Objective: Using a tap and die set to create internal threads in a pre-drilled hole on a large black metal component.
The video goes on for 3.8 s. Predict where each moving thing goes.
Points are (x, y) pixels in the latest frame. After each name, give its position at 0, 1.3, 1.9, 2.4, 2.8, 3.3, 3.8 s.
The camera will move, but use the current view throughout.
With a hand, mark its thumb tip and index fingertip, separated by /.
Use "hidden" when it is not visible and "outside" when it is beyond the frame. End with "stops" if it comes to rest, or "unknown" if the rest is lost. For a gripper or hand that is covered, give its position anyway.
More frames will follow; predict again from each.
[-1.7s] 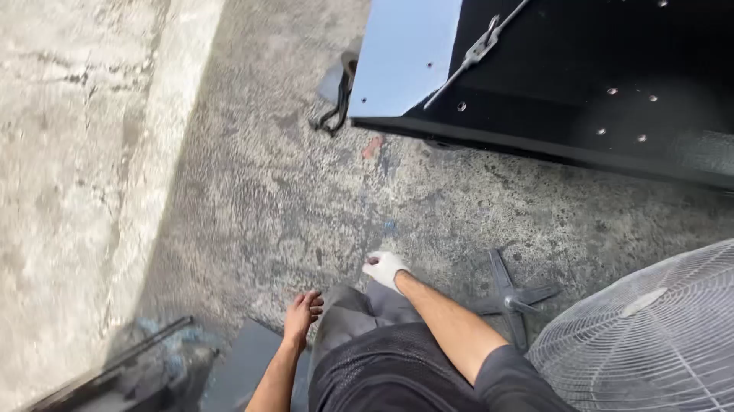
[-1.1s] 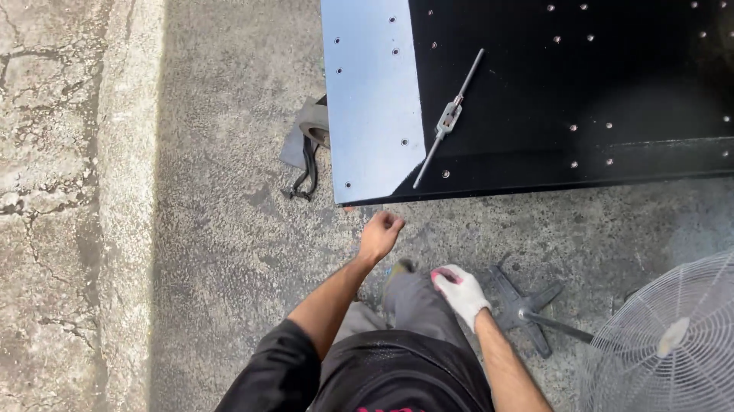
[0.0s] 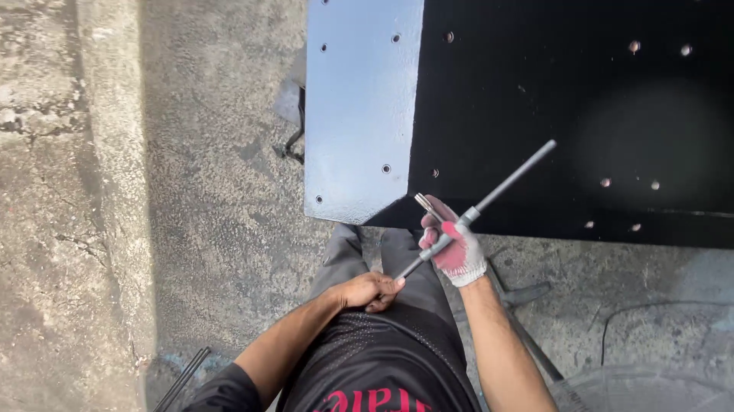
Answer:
metal tap wrench with tap: (454, 231) (419, 235) (419, 237) (418, 233) (433, 239) (423, 236) (423, 239)
left hand: (402, 279)/(379, 299) (378, 262)/(371, 262) (390, 238)/(385, 234) (394, 223)/(384, 216) (392, 260)/(388, 237) (399, 223)/(394, 215) (379, 250)/(372, 239)
right hand: (449, 225)/(429, 200) (416, 237)/(427, 220) (427, 231)/(423, 236) (410, 230)/(427, 218) (435, 222)/(431, 222) (413, 257)/(454, 230) (421, 223)/(420, 222)

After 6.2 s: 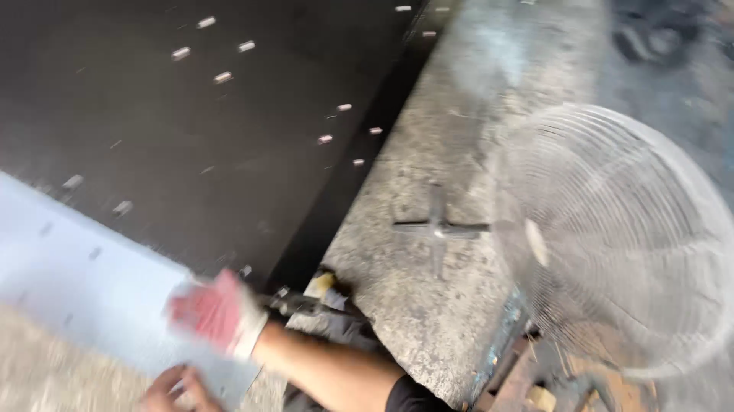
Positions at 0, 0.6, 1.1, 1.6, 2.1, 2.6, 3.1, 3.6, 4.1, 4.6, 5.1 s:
metal tap wrench with tap: (294, 303) (265, 310) (288, 280) (261, 300) (271, 295) (310, 291) (282, 292) (196, 308) (281, 287) (275, 298) (269, 299)
left hand: (190, 366)/(183, 370) (283, 360)/(292, 364) (173, 396)/(187, 397) (287, 347)/(289, 334) (104, 353)/(125, 320) (372, 247)/(372, 243) (220, 195)/(228, 184) (302, 360)/(303, 359) outside (114, 357)/(118, 352) (245, 278)/(246, 267)
right hand: (227, 273)/(184, 291) (234, 252)/(253, 239) (287, 343)/(286, 353) (239, 368)/(234, 375) (320, 279)/(334, 279) (306, 330)/(307, 343) (316, 344)/(317, 348) (133, 309)/(118, 310) (297, 261)/(288, 250) (259, 387)/(262, 366) (261, 318)/(249, 306)

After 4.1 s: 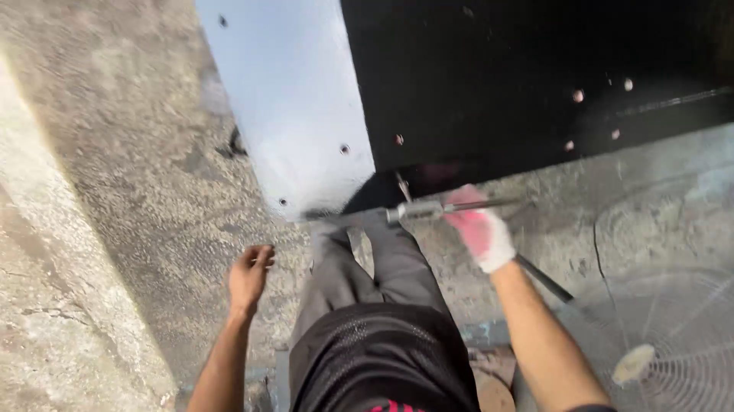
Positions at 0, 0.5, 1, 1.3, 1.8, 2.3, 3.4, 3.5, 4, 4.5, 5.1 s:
metal tap wrench with tap: (420, 211) (408, 214) (420, 220) (422, 203) (415, 213) (410, 214) (398, 158) (395, 158) (398, 152) stops
left hand: (262, 246)/(265, 246) (328, 166)/(329, 163) (450, 200)/(462, 193) (421, 175)/(430, 173) (385, 229)/(382, 226) (445, 281)/(435, 267) (373, 255)/(371, 251) (366, 256)/(363, 253) (344, 249)/(343, 246) (342, 247)/(340, 248) (330, 248)/(330, 248)
right hand: (461, 211)/(455, 190) (339, 265)/(344, 247) (378, 213)/(377, 195) (378, 235)/(378, 217) (420, 213)/(407, 213) (404, 219)/(404, 197) (396, 167)/(401, 163) (390, 168)/(397, 160) (394, 164)/(386, 150) (390, 161)/(386, 149) (404, 163)/(396, 148)

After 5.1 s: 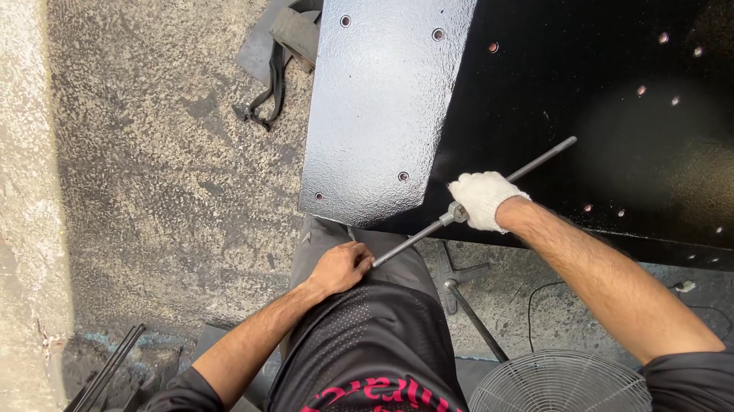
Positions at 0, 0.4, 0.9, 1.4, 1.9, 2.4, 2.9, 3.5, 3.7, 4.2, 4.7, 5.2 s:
metal tap wrench with tap: (473, 204) (466, 197) (477, 194) (471, 200) (470, 199) (469, 204) (474, 184) (491, 195) (475, 201) (472, 188) (480, 199) (470, 198)
left hand: (371, 260)/(367, 259) (366, 254)/(361, 254) (430, 238)/(431, 243) (425, 229)/(422, 223) (429, 240)/(427, 236) (423, 225)/(423, 215) (461, 152)/(468, 134) (428, 179)/(407, 173) (478, 135)/(478, 111) (473, 279)/(492, 278) (385, 140)/(387, 153) (570, 151)/(569, 146)
right hand: (476, 217)/(470, 201) (463, 206)/(469, 211) (465, 179)/(464, 184) (460, 203)/(467, 195) (450, 185)/(453, 188) (475, 210)/(470, 174) (453, 188)/(457, 185) (554, 180)/(612, 188) (485, 254)/(464, 282) (370, 179)/(367, 169) (554, 209)/(542, 236) (389, 217)/(366, 229)

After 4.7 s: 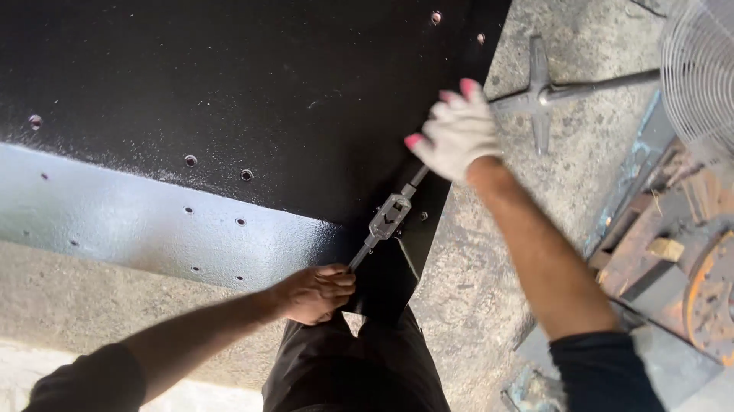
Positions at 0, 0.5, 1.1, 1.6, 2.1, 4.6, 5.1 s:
metal tap wrench with tap: (390, 216) (389, 224) (376, 216) (380, 219) (390, 235) (399, 216) (392, 225)
left hand: (324, 305)/(337, 296) (343, 122)/(340, 113) (420, 270)/(433, 247) (268, 104)/(296, 121) (497, 264)/(494, 263) (424, 87)/(426, 82) (503, 250)/(508, 243)
right hand: (409, 140)/(446, 142) (401, 293)/(409, 314) (287, 228)/(295, 224) (430, 263)/(436, 275) (294, 215)/(290, 226) unknown

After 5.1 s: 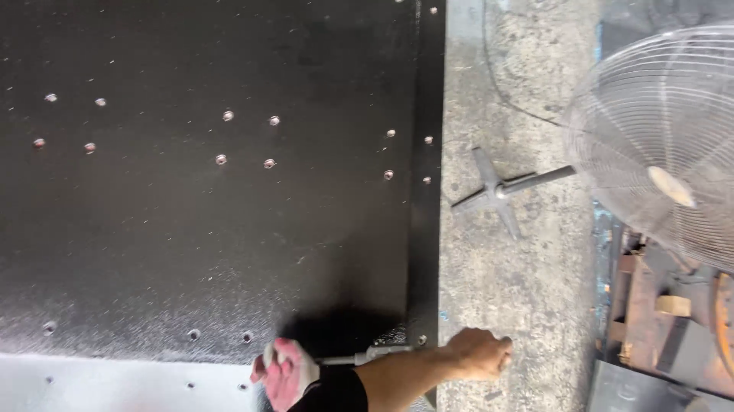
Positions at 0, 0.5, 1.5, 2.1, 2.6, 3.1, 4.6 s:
metal tap wrench with tap: (388, 356) (384, 346) (392, 362) (389, 365) (382, 378) (375, 377) outside
left hand: (497, 360)/(500, 350) (297, 286)/(303, 277) outside (299, 383)/(298, 380) (362, 361)/(360, 354) (386, 342)/(407, 331) outside

